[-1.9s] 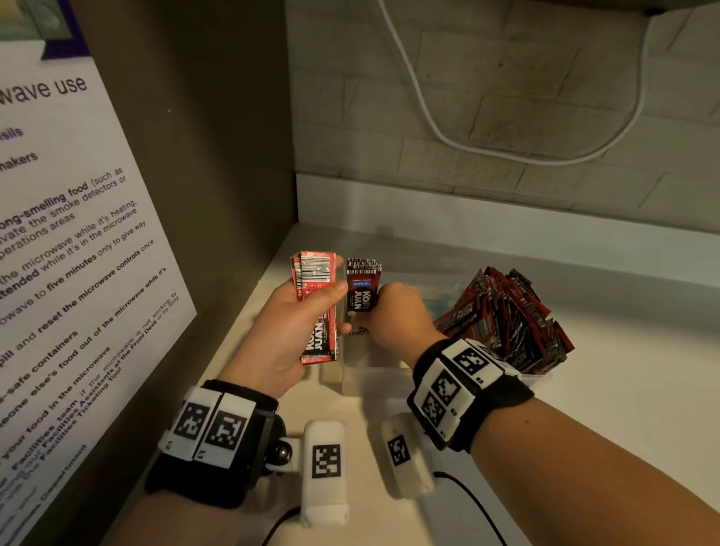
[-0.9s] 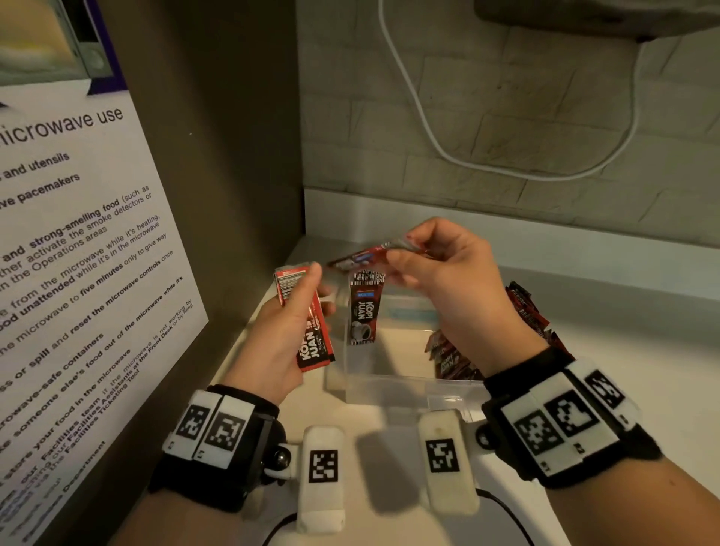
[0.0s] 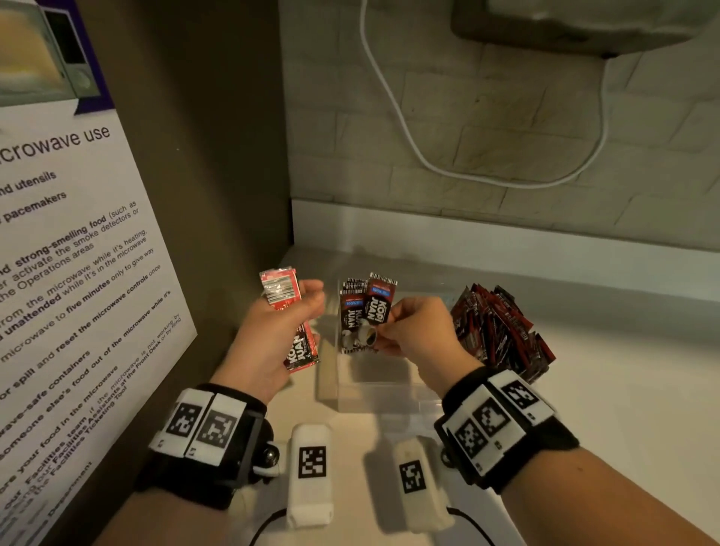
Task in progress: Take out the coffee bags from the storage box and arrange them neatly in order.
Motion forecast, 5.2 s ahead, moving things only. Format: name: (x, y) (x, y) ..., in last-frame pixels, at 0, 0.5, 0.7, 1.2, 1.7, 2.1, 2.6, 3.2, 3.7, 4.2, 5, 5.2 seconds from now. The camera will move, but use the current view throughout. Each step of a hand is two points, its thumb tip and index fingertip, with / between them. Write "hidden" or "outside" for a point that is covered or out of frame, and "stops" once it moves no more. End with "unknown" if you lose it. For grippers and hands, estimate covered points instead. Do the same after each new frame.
small bunch of red coffee sachets: (290, 319) (314, 335) (318, 335) (313, 333) (305, 327) (312, 312) (321, 310) (309, 296) (304, 323) (313, 331) (304, 311) (307, 301)
red and black coffee sachet: (375, 310) (353, 319) (357, 320) (355, 321) (353, 322) (354, 336) (354, 336) (354, 336) hidden hidden hidden hidden
red and black coffee sachet: hidden hidden hidden hidden hidden hidden (360, 289) (361, 295) (358, 325) (352, 325) stops
red and black coffee sachet: hidden hidden hidden hidden hidden hidden hidden hidden hidden hidden (320, 314) (338, 306)
left hand: (325, 294)/(325, 284) (346, 313)/(345, 297) (350, 314)/(349, 294) (344, 306)/(336, 281) (336, 299)/(331, 280) (337, 278)/(343, 282) (348, 253)/(360, 283) (355, 281)/(347, 264) (341, 311)/(331, 293) (343, 328)/(339, 314) (324, 281)/(327, 281) (345, 275)/(346, 280)
right hand: (379, 329)/(387, 325) (349, 336)/(367, 330) (347, 340)/(366, 329) (353, 337)/(372, 330) (352, 340)/(371, 330) (335, 306)/(350, 301) (362, 303)/(361, 292) (371, 302)/(369, 292) (363, 335)/(377, 328) (350, 336)/(364, 334) (352, 299)/(368, 296) (330, 316)/(338, 310)

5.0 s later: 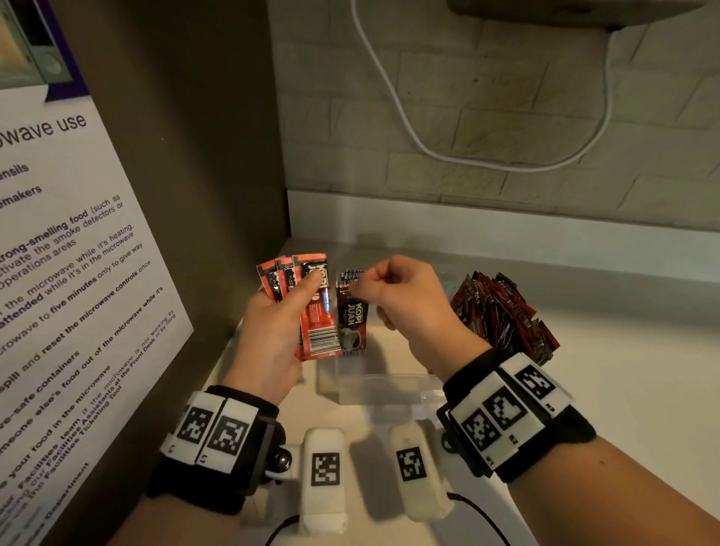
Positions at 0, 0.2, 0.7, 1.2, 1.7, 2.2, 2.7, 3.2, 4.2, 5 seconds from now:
small bunch of red coffee sachets: (302, 304) (304, 294) (295, 300) (304, 314) (307, 312) (313, 308) (303, 304) (297, 283) (295, 303) (313, 307)
red and black coffee sachet: (318, 306) (336, 298) (365, 302) (372, 239) (355, 321) (352, 325) (352, 326) (352, 344) hidden hidden
red and black coffee sachet: hidden hidden hidden hidden hidden hidden hidden (329, 287) (365, 323) (351, 327)
left hand: (321, 273)/(325, 272) (343, 266)/(344, 271) (334, 265)/(334, 270) (341, 287)/(336, 286) (341, 312)/(330, 291) (343, 311)/(338, 288) (340, 301)/(331, 287) (324, 252)/(332, 257) (338, 298)/(325, 282) (343, 305)/(336, 295)
right hand: (350, 290)/(367, 287) (329, 309)/(337, 302) (351, 312)/(349, 281) (378, 258)/(378, 257) (365, 333)/(368, 329) (357, 335)/(363, 331) (352, 341)/(373, 328) (325, 307)/(333, 299) (372, 330)/(381, 327) (349, 340)/(370, 327)

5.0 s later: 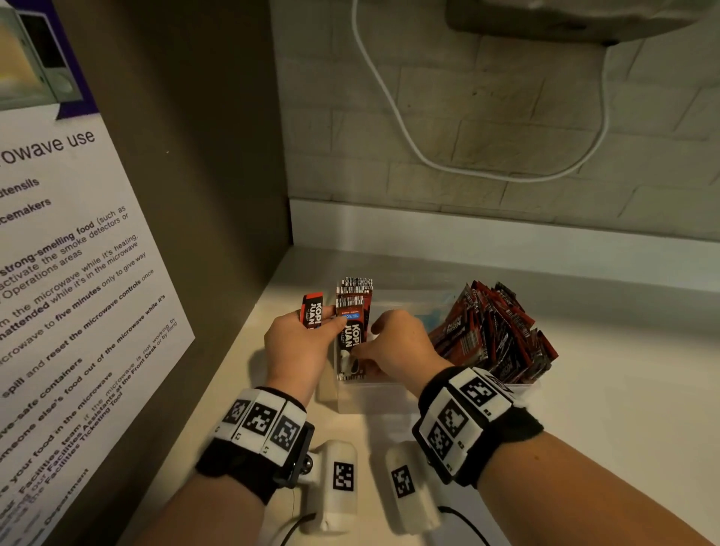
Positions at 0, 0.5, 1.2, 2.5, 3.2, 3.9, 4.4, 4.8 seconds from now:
left hand: (343, 314)/(336, 303) (343, 309)/(337, 299) (346, 311)/(340, 305) (352, 323)/(341, 295) (353, 339)/(354, 301) (345, 324)/(332, 285) (347, 328)/(358, 306) (347, 329)/(345, 292)
right hand: (349, 348)/(369, 335) (357, 342)/(354, 338) (353, 350)/(354, 341) (366, 357)/(376, 351) (359, 370)/(368, 353) (347, 347)/(347, 340) (342, 355)/(341, 342) (344, 363)/(345, 352)

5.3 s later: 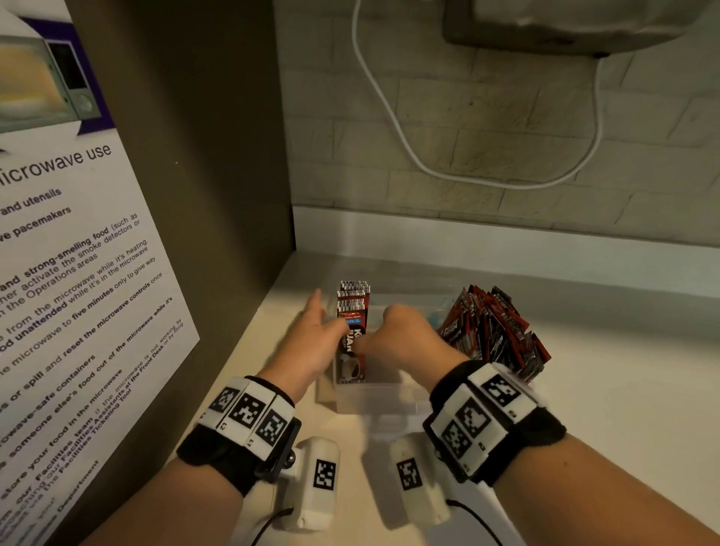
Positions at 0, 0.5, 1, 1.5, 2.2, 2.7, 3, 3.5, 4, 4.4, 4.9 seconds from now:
red and black coffee sachet: (352, 342) (352, 326) (352, 326) (352, 326) (352, 326) (352, 326) (352, 326) (352, 326) (352, 326) (352, 326) hidden
large pile of dark red coffee sachets: (493, 332) (493, 332) (480, 335) (476, 341) (476, 341) (478, 343) (477, 341) (481, 341) (482, 341) (484, 343) (510, 347)
thick bunch of red coffee sachets: hidden hidden hidden hidden hidden (437, 323) (420, 329) (442, 333) (428, 334) (428, 334) (406, 306)
left hand: (352, 315)/(321, 284) (477, 381)/(433, 295) (472, 379)/(451, 311) (478, 366)/(456, 322) (465, 352)/(462, 332) (451, 319)/(456, 309) (434, 328)/(436, 321) (457, 336)/(455, 322) (443, 332)/(441, 325) (446, 330)/(443, 319) (426, 294)/(431, 285)
right hand: (352, 341)/(369, 342) (456, 361)/(459, 264) (460, 383)/(458, 287) (459, 359)/(459, 286) (462, 357)/(456, 290) (464, 356)/(458, 296) (460, 356)/(455, 297) (457, 356)/(451, 297) (455, 354)/(448, 302) (452, 345)/(448, 301) (408, 356)/(441, 296)

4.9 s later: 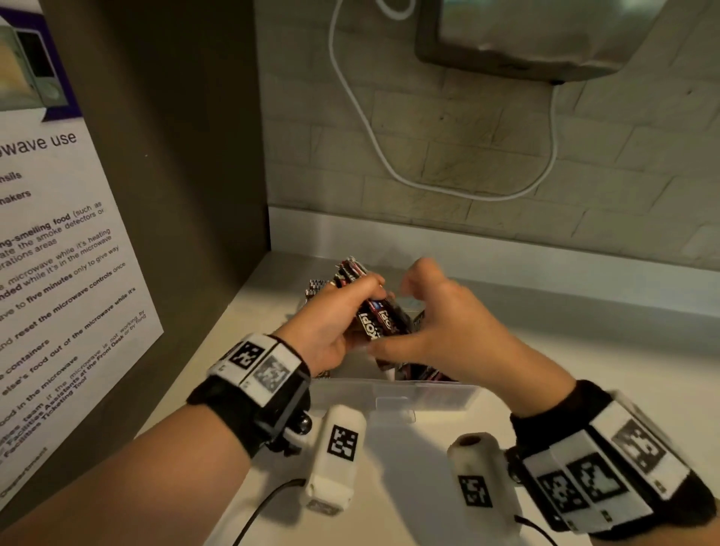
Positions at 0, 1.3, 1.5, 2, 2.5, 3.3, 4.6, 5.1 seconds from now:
thick bunch of red coffee sachets: (369, 304) (312, 307) (288, 294) (273, 308) (290, 294) (283, 326) (281, 328) (253, 298)
red and black coffee sachet: hidden hidden (304, 287) (345, 301) (328, 344) (319, 340) hidden (300, 347)
red and black coffee sachet: hidden hidden hidden hidden hidden hidden (313, 320) (300, 299)
left hand: (388, 293)/(393, 285) (335, 305)/(351, 296) (309, 279)/(328, 277) (320, 323)/(310, 293) (333, 311)/(320, 286) (317, 344)/(306, 334) (322, 320)/(313, 310) (297, 286)/(295, 282)
right hand: (364, 349)/(398, 294) (307, 361)/(336, 345) (340, 306)/(354, 307) (335, 313)/(338, 301) (334, 347)/(339, 347) (316, 354)/(332, 342) (307, 301)/(313, 302) (341, 329)/(305, 315)

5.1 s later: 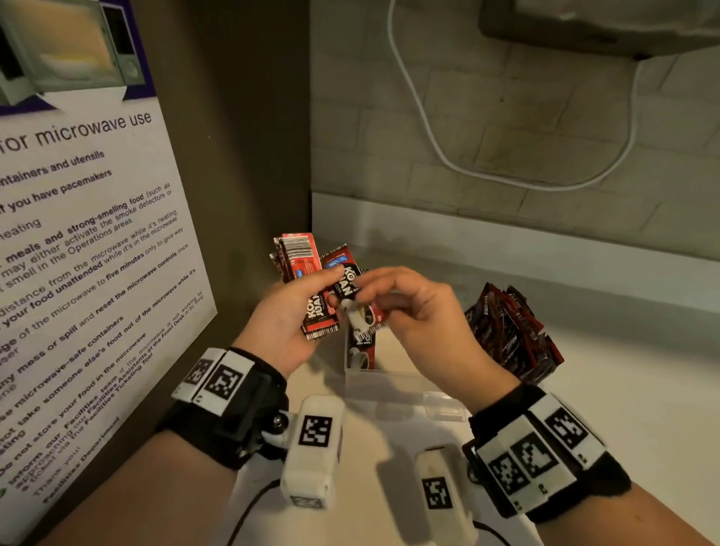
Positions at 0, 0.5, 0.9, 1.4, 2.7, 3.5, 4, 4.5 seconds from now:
thick bunch of red coffee sachets: (305, 285) (305, 302) (333, 328) (344, 327) (326, 310) (313, 294) (302, 327) (315, 323)
red and black coffee sachet: (352, 288) (383, 311) (366, 330) (367, 325) hidden hidden hidden hidden
red and black coffee sachet: hidden hidden hidden hidden (355, 324) (372, 307) (366, 340) (371, 342)
left hand: (349, 274)/(345, 270) (340, 292)/(335, 285) (365, 333)/(360, 323) (372, 332)/(373, 321) (368, 304)/(364, 297) (341, 257)/(341, 275) (310, 296)/(318, 311) (342, 305)/(345, 296)
right hand: (393, 320)/(360, 305) (385, 327)/(393, 325) (362, 353)/(377, 338) (342, 356)/(345, 332) (361, 287)/(364, 292) (374, 313)/(381, 309) (367, 356)/(379, 341) (379, 295)/(392, 303)

